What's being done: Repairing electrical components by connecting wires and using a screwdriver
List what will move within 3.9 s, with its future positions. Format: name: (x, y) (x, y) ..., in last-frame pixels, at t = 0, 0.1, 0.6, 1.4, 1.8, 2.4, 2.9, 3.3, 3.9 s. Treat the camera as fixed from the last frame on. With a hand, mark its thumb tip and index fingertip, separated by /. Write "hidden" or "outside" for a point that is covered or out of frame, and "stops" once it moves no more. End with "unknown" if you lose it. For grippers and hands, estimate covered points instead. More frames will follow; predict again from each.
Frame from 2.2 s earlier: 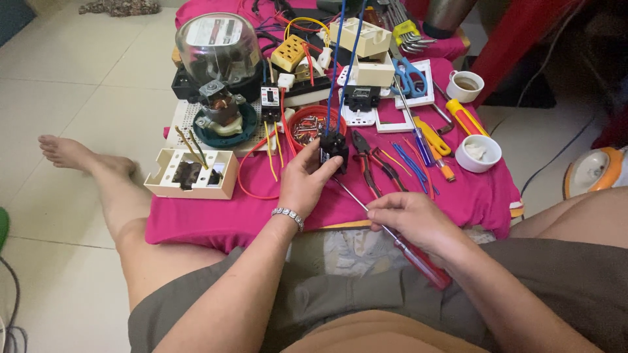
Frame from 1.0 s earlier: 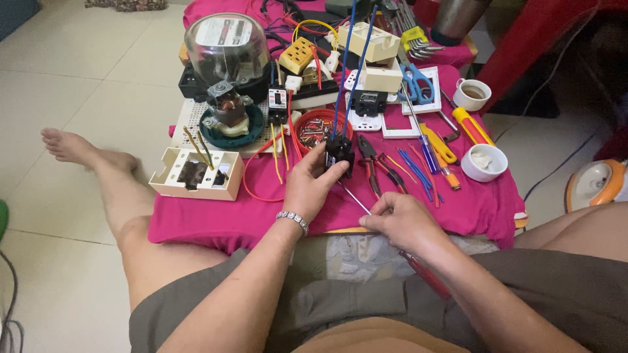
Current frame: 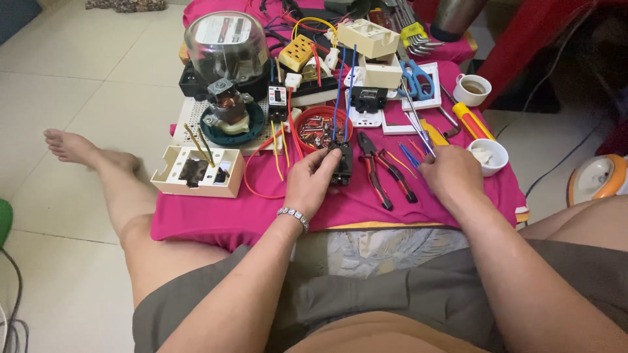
black circuit breaker with two blue leads: (341, 163) (341, 163) (342, 164) (351, 169) (354, 164) (356, 172) (357, 172) (346, 168) (370, 173)
long screwdriver with red handle: (434, 156) (436, 156) (422, 154) (433, 191) (390, 203) (407, 195) stops
short blue wire: (411, 157) (411, 157) (407, 155) (407, 160) (360, 181) (316, 167) (321, 167) (325, 169) (345, 176)
short blue wire: (409, 162) (409, 162) (403, 157) (407, 164) (361, 186) (315, 172) (315, 167) (320, 169) (345, 175)
left hand: (337, 153)/(334, 152) (337, 154)/(334, 152) (339, 153)/(336, 152) (355, 158)/(343, 154) (352, 169)/(345, 163) (340, 164)/(325, 166) (338, 184)/(334, 174) (352, 182)/(336, 168) (369, 184)/(360, 173)
right hand: (426, 168)/(428, 168) (428, 166)/(427, 168) (414, 168)/(424, 168) (400, 154)/(414, 158) (356, 177)/(359, 182) (378, 162)/(379, 167) (373, 160)/(372, 163) (369, 158)/(367, 160) (373, 150)/(373, 158)

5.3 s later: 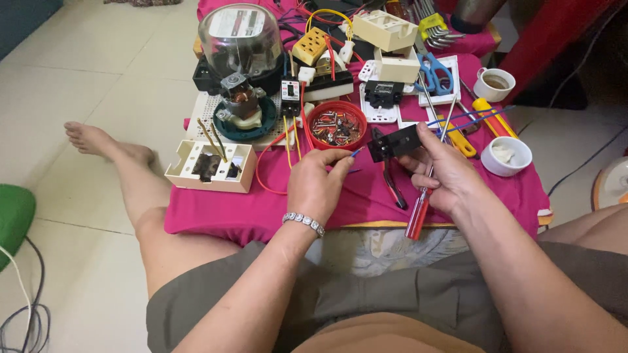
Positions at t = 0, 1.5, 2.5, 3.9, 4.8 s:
black circuit breaker with two blue leads: (395, 144) (380, 151) (381, 144) (378, 144) (351, 140)
long screwdriver with red handle: (430, 178) (422, 176) (415, 181) (412, 181) (430, 203)
short blue wire: (343, 160) (347, 157) hidden (306, 148) (290, 148)
left hand: (349, 163)/(352, 158) (345, 167)/(351, 154) (349, 148)/(356, 139) (346, 131)/(353, 129) (323, 134)/(331, 127)
right hand: (419, 120)/(415, 139) (404, 124)/(405, 145) (408, 126)/(403, 142) (406, 124)/(400, 138) (401, 168)/(399, 183)

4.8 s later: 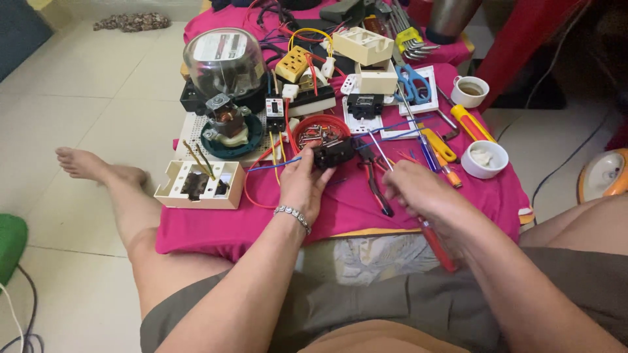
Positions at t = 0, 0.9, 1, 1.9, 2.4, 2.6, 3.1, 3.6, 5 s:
long screwdriver with red handle: (414, 210) (407, 224) (408, 229) (405, 228) (401, 225) stops
left hand: (308, 149)/(315, 142) (317, 152)/(321, 143) (317, 153)/(321, 144) stops
right hand: (384, 178)/(383, 192) (395, 208)/(386, 182) (395, 211)/(385, 190) (398, 235)/(387, 212) (398, 228)/(386, 209) (397, 220)/(384, 207) (392, 236)/(384, 209) (396, 231)/(399, 216) (411, 215)/(398, 227)

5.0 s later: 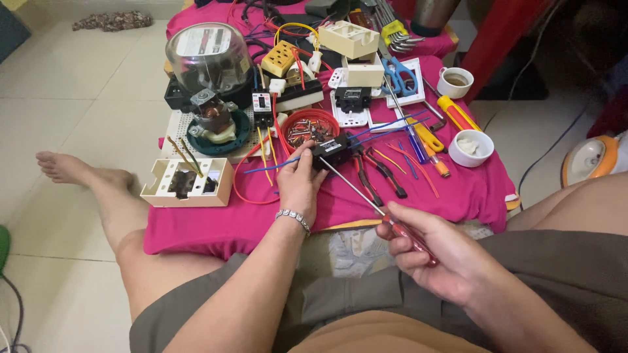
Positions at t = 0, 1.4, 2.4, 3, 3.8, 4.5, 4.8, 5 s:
black circuit breaker with two blue leads: (333, 151) (335, 153) (334, 150) (334, 153) (336, 153) (321, 142) (327, 138) (327, 140)
long screwdriver with red handle: (386, 217) (386, 217) (386, 217) (388, 218) (385, 217) (394, 183) (379, 158) (378, 168)
left hand: (305, 152)/(311, 140) (307, 153)/(313, 143) (308, 153)/(314, 141) (309, 153)/(314, 143) (310, 153)/(316, 142) (293, 144)/(298, 134) (298, 140)/(303, 134) (297, 141)/(301, 134)
right hand: (397, 207)/(385, 220) (390, 215)/(380, 217) (391, 221)/(377, 208) (402, 211)/(375, 205) (389, 214)/(364, 200) (379, 187)/(377, 193) (356, 155)/(357, 149) (359, 168)/(359, 160)

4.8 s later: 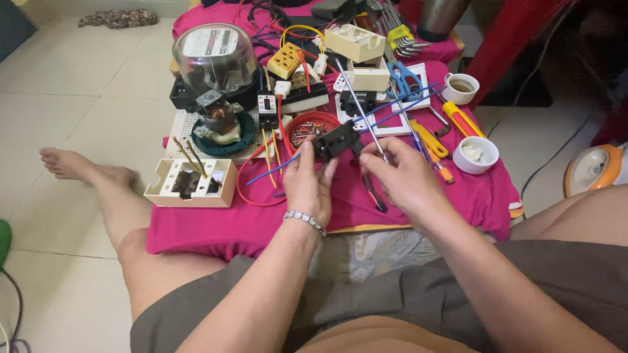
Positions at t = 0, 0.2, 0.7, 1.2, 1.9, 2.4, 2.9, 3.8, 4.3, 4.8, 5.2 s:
black circuit breaker with two blue leads: (335, 141) (334, 143) (323, 148) (326, 149) (330, 147) (333, 148) (335, 140) (339, 144) (339, 145) (333, 142) (333, 144)
long screwdriver with red handle: (387, 163) (386, 173) (400, 223) (386, 222) (386, 221) (386, 219) (391, 228) (390, 237) (390, 241) (386, 226) (378, 215)
left hand: (305, 142)/(310, 137) (305, 144)/(308, 137) (293, 149)/(300, 141) (299, 148)/(304, 140) (304, 145)/(310, 136) (308, 147)/(311, 136) (309, 140)/(314, 129) (315, 139)/(316, 129) (315, 140)/(317, 130) (307, 142)/(308, 132) (307, 140)/(311, 129)
right hand: (364, 159)/(365, 153) (367, 172)/(366, 164) (396, 228)/(385, 209) (385, 224)/(375, 214) (395, 209)/(365, 210) (380, 229)/(377, 206) (381, 240)/(371, 212) (370, 224)/(366, 214) (376, 212)/(369, 217) (364, 204)/(364, 211) (366, 202)/(363, 218)

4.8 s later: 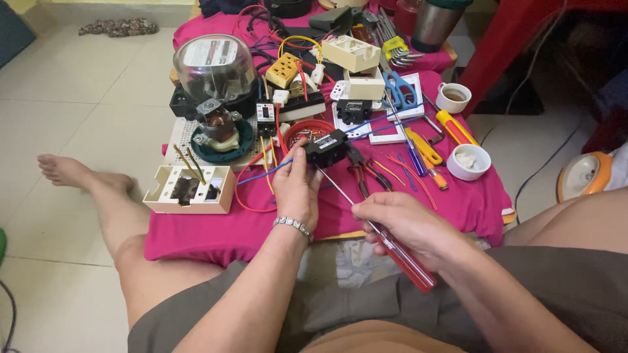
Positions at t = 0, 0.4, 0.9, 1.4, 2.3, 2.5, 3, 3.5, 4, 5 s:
black circuit breaker with two blue leads: (326, 149) (326, 151) (331, 150) (331, 149) (335, 152) (336, 153) (339, 154) (340, 155) (341, 156) (345, 159)
long screwdriver with red handle: (379, 231) (371, 221) (376, 245) (384, 240) (389, 242) (389, 245) (392, 249) (387, 251) (384, 218) (388, 207)
short blue wire: (267, 174) (267, 172) (270, 171) (269, 172) (274, 169) (274, 169) (276, 169) (279, 172) stops
left hand: (300, 150)/(302, 139) (301, 147)/(304, 136) (304, 148)/(307, 136) (304, 149)/(306, 137) (310, 151)/(312, 139) (312, 151)/(313, 139) (315, 151)/(316, 140) (316, 154)/(318, 143) (319, 154)/(320, 143) (316, 152)/(323, 147)
right hand: (357, 210)/(357, 217) (359, 208)/(356, 224) (353, 206)/(350, 213) (352, 213)/(357, 212) (357, 193)/(350, 208) (352, 200)/(344, 210) (352, 201)/(348, 205) (347, 197)/(340, 206) (359, 202)/(355, 198) (360, 151)/(366, 164)

